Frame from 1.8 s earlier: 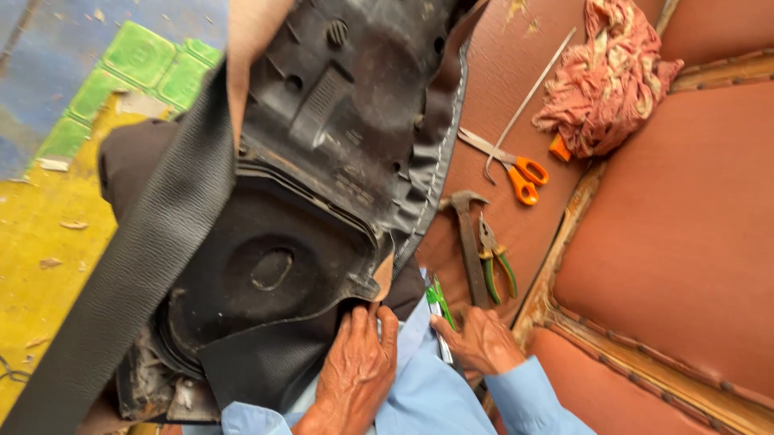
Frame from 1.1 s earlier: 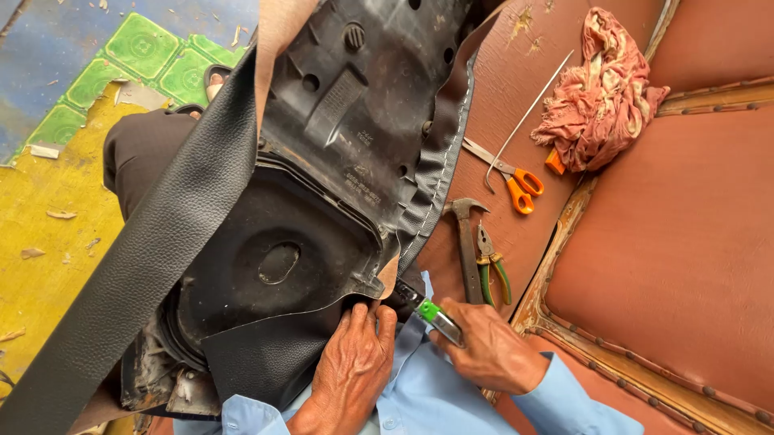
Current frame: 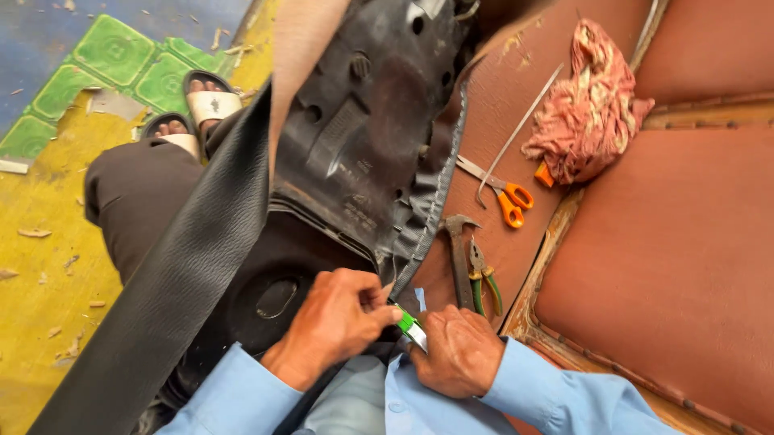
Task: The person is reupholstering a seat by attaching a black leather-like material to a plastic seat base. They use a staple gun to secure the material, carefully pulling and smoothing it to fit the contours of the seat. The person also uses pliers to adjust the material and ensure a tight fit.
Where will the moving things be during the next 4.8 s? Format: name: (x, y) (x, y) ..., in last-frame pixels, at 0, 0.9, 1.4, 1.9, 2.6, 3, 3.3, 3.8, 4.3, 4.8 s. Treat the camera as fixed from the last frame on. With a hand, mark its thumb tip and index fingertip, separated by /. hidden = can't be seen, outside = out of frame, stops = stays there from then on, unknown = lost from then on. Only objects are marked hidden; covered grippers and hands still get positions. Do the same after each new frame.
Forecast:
black plastic seat base with leather cover: (327, 217) (328, 217) (343, 210) (319, 196) (317, 205) (320, 202) (329, 204) (334, 201) (341, 199) (347, 197)
green and chrome staple gun: (411, 326) (392, 347) (399, 342) (429, 362) (430, 362) (430, 345) (427, 340) (428, 340) (431, 343) (432, 344)
left hand: (397, 313)/(375, 310) (376, 320)/(360, 328) (387, 306)/(360, 317) (372, 342)/(364, 312) (355, 332)/(355, 320) (362, 325)/(362, 318) (365, 323)/(367, 317) (363, 319)/(372, 311) (372, 321)/(372, 319) (373, 326)/(374, 319)
right hand: (410, 347)/(425, 323) (402, 367)/(407, 321) (403, 365)/(408, 327) (427, 390)/(436, 366) (422, 385)/(431, 368) (423, 377)/(435, 361) (423, 374)/(434, 360) (425, 373)/(443, 363) (427, 375)/(446, 360) (426, 375)/(451, 358)

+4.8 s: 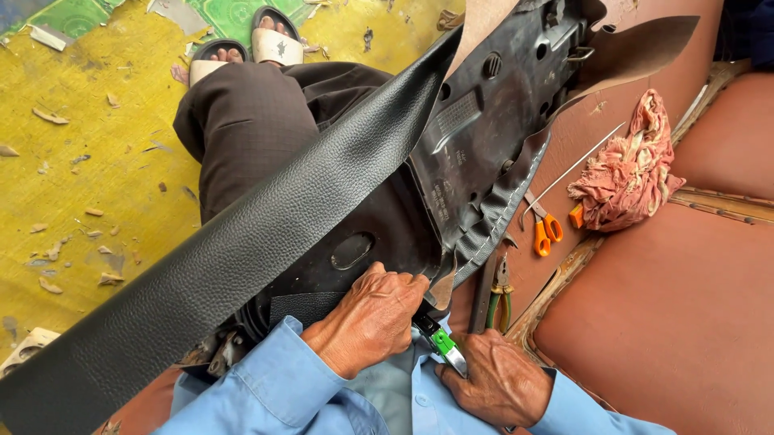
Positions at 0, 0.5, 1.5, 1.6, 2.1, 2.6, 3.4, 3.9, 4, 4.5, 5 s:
black plastic seat base with leather cover: (417, 179) (417, 177) (436, 180) (439, 177) (416, 170) (410, 177) (413, 180) (409, 184) (410, 175) (402, 190) (409, 199)
green and chrome staple gun: (444, 343) (444, 340) (429, 343) (427, 341) (438, 343) (454, 343) (437, 329) (425, 339) (425, 333) (464, 354) (462, 360)
left hand: (403, 309)/(407, 302) (404, 310)/(410, 302) (417, 314)/(402, 298) (419, 317)/(402, 296) (424, 322)/(401, 285) (414, 299)/(408, 285) (412, 303)/(403, 284) (428, 316)/(398, 285) (425, 316)/(394, 285) (423, 308)/(403, 283) (408, 348)/(420, 309)
right hand: (438, 370)/(460, 362) (437, 372)/(455, 353) (427, 362)/(444, 347) (427, 361)/(440, 352) (425, 364)/(430, 348) (447, 369)/(450, 346) (432, 351)/(450, 346) (419, 350)/(437, 346) (416, 347)/(427, 339) (453, 370)/(457, 372) (446, 340)/(448, 318)

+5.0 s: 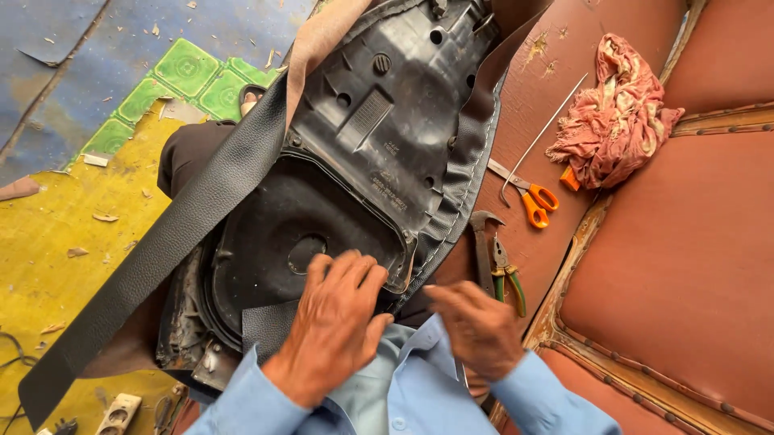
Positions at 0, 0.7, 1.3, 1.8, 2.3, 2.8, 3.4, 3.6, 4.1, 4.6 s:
green-handled pliers: (505, 272) (496, 259) (504, 266) (479, 312) (506, 313) (493, 277) (462, 309) (456, 306) (452, 304) (457, 318)
left hand: (386, 317)/(381, 275) (374, 340)/(378, 304) (392, 330)/(394, 301) (463, 289)/(453, 260) (465, 305)/(471, 271) (427, 309)/(433, 305) (400, 300)/(415, 295) (401, 299)/(415, 297) (398, 301)/(412, 297) (387, 302)/(405, 299)
right hand: (439, 309)/(433, 287) (497, 259)/(503, 253) (517, 276)/(526, 267) (490, 313)/(500, 308) (501, 330)/(492, 307) (499, 299)/(489, 277) (467, 330)/(469, 332) (457, 328)/(469, 334) (452, 327)/(472, 344) (459, 341)/(467, 336)

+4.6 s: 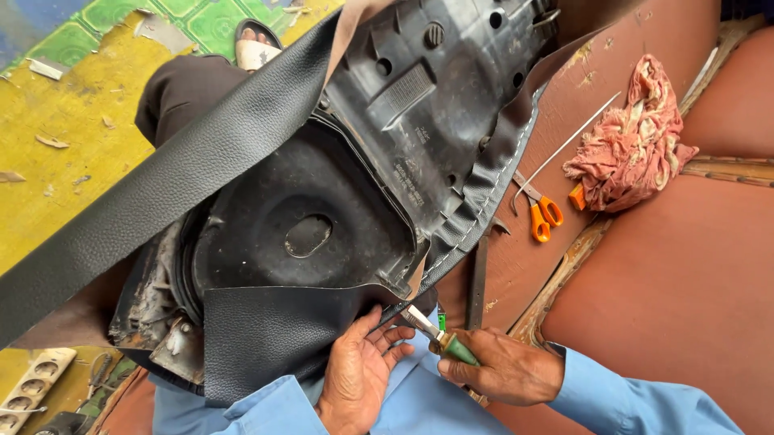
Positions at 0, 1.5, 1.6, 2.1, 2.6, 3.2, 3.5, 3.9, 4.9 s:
black plastic seat base with leather cover: (360, 160) (357, 163) (360, 156) (356, 159) (371, 217) (375, 218) (386, 267) (357, 244) (358, 130)
green-handled pliers: (444, 340) hidden outside stops
left hand: (375, 309)/(393, 308) (391, 397)/(395, 385) (357, 390)/(361, 378) (268, 434)/(260, 416) outside outside outside outside (336, 406)/(313, 389)
right hand: (442, 366)/(449, 360) (462, 292)/(469, 278) (436, 295)/(431, 286) (425, 303)/(426, 295) (494, 319)/(510, 314) (611, 325)/(624, 306) outside/(528, 408) outside/(338, 381) (388, 370)/(359, 357)

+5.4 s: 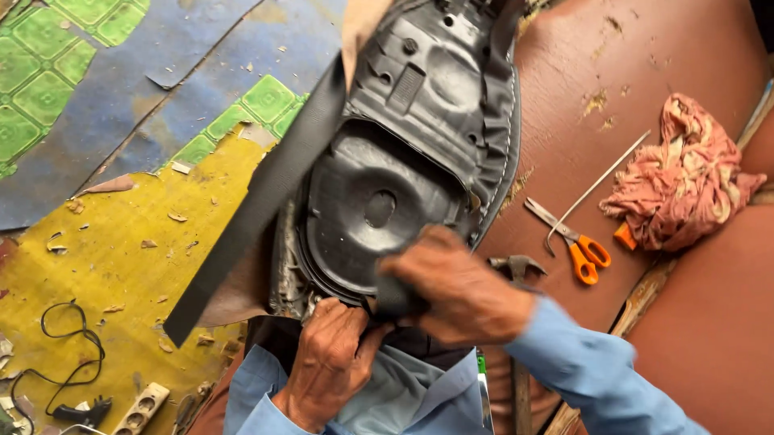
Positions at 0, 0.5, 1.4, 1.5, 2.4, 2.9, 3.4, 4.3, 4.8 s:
black plastic seat base with leather cover: (397, 143) (402, 147) (392, 143) (393, 143) (401, 152) (400, 161) (392, 162) (395, 153) (384, 157)
left hand: (383, 328)/(372, 324) (380, 328)/(361, 339) (370, 321)/(360, 318) (366, 319)/(358, 322) (370, 312)/(356, 321) (369, 315)/(353, 328) (363, 312)/(349, 327) (335, 388)/(349, 367) (335, 374)/(346, 353)
right hand: (422, 320)/(400, 275) (455, 317)/(467, 301) (418, 315)/(408, 289) (414, 316)/(404, 289) (395, 291)/(392, 235) (407, 321)/(407, 321) (401, 321)/(396, 308) (402, 312)/(400, 301) (401, 327)/(384, 337)

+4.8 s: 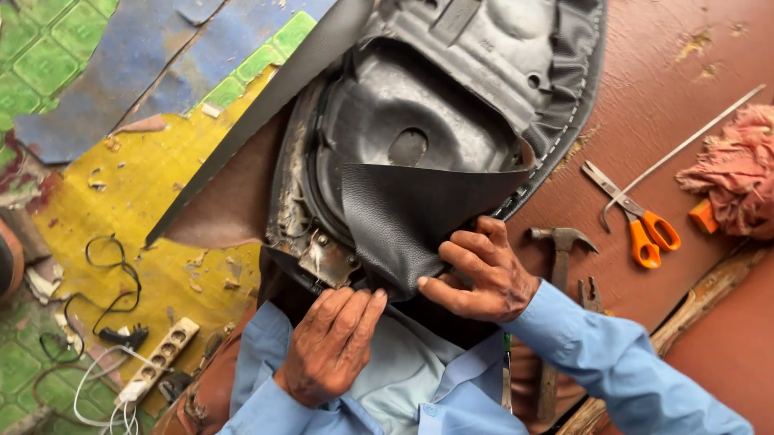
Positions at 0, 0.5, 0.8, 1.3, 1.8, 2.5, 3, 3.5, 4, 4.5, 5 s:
black plastic seat base with leather cover: (433, 94) (433, 101) (433, 101) (447, 91) (446, 100) (445, 104) (449, 93) stops
left hand: (367, 313)/(380, 292) (369, 307)/(378, 282) (380, 304)/(380, 278) (410, 272)/(374, 256) (393, 265)/(403, 254) (390, 261)/(427, 239) (412, 269)/(413, 263) (407, 273)/(420, 265) (411, 262)/(420, 252) (418, 251)/(419, 247) (422, 256)/(422, 249)
right hand: (438, 274)/(419, 281) (432, 275)/(397, 268) (434, 276)/(402, 266) (443, 269)/(437, 262) (438, 283)/(429, 273) (433, 289)/(424, 272) (474, 260)/(476, 260) (441, 278)/(452, 286) (421, 272)/(432, 289) (424, 270)/(438, 287) (436, 268)/(439, 287)

